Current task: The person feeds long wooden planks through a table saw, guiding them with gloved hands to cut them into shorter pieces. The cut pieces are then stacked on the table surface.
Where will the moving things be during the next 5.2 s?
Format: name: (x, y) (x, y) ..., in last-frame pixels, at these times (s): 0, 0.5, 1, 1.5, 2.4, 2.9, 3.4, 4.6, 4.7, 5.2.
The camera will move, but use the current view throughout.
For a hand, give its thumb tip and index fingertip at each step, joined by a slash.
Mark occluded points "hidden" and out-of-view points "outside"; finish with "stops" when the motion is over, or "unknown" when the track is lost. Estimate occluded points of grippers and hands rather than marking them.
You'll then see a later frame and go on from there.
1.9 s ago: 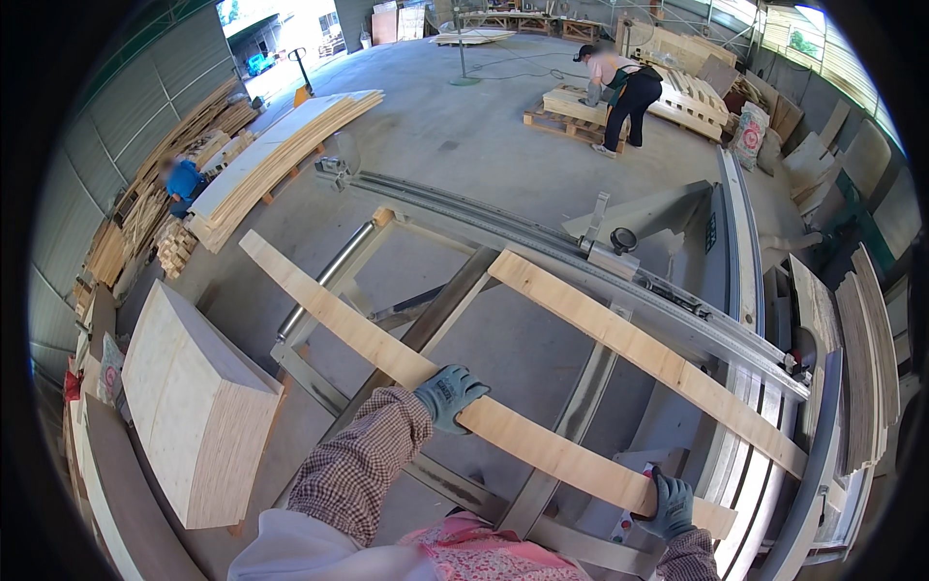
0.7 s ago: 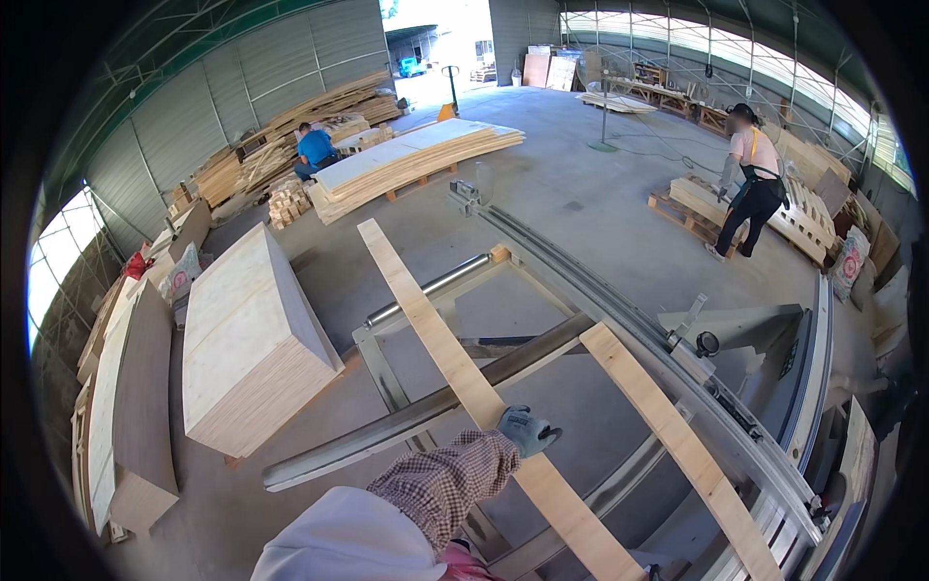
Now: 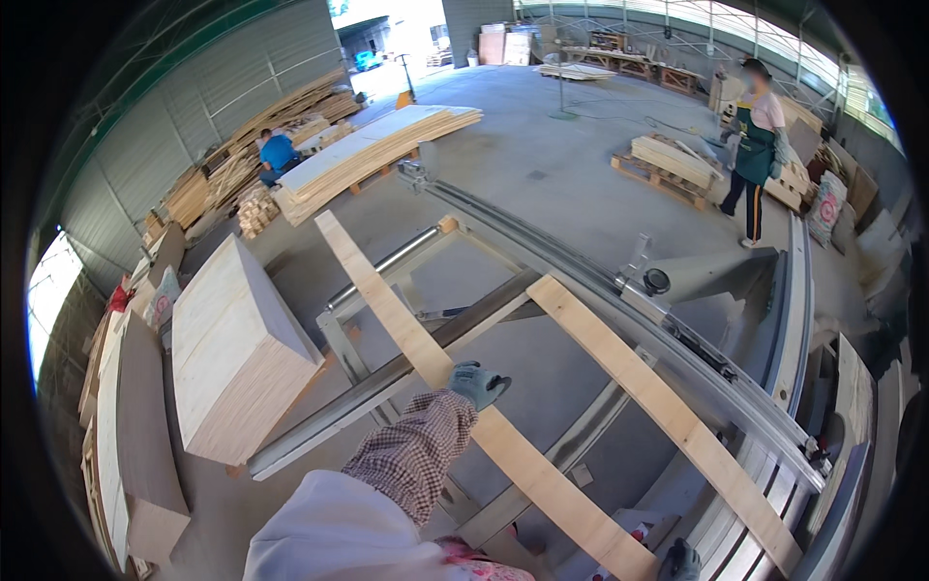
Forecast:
long narrow plywood strip: (459, 392) (477, 416) (474, 412) (474, 417) (474, 418) (476, 417) (474, 418) (512, 458) stops
left hand: (503, 382)/(491, 384) (500, 379)/(488, 380) (501, 378)/(489, 379) (501, 379)/(490, 380) (495, 379)/(485, 378) (495, 379)/(485, 378) (489, 378)/(482, 376) (479, 371)/(473, 366) stops

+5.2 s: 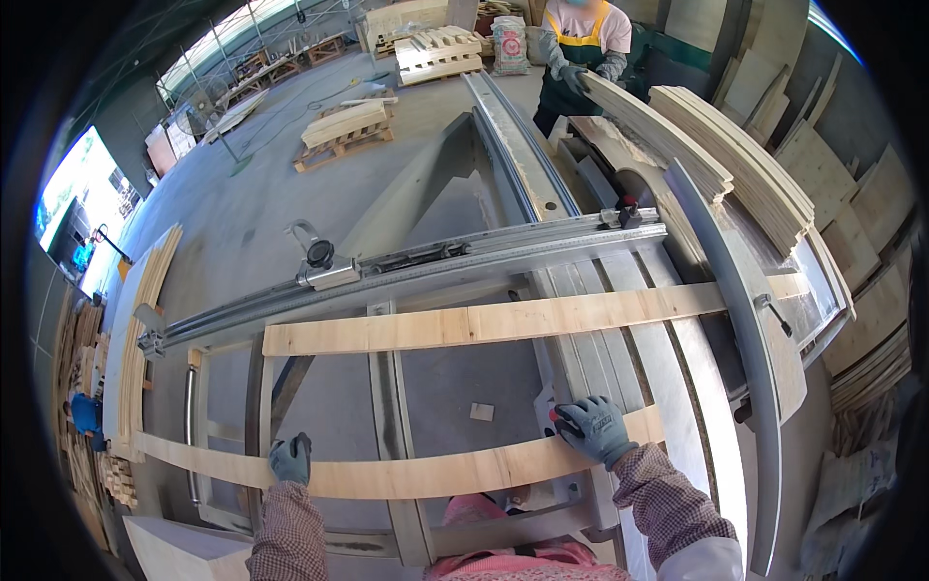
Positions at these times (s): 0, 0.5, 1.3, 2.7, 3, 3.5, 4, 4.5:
long narrow plywood strip: (377, 479) (375, 479) (373, 480) (369, 478) (363, 477) (364, 476) (326, 477) (327, 476)
right hand: (564, 430)/(562, 410) (562, 427)/(564, 412) (567, 426)/(566, 409) (573, 412)/(575, 381) (573, 412)/(577, 387) (577, 410)/(580, 385) (581, 409)/(582, 383) (584, 406)/(586, 380)

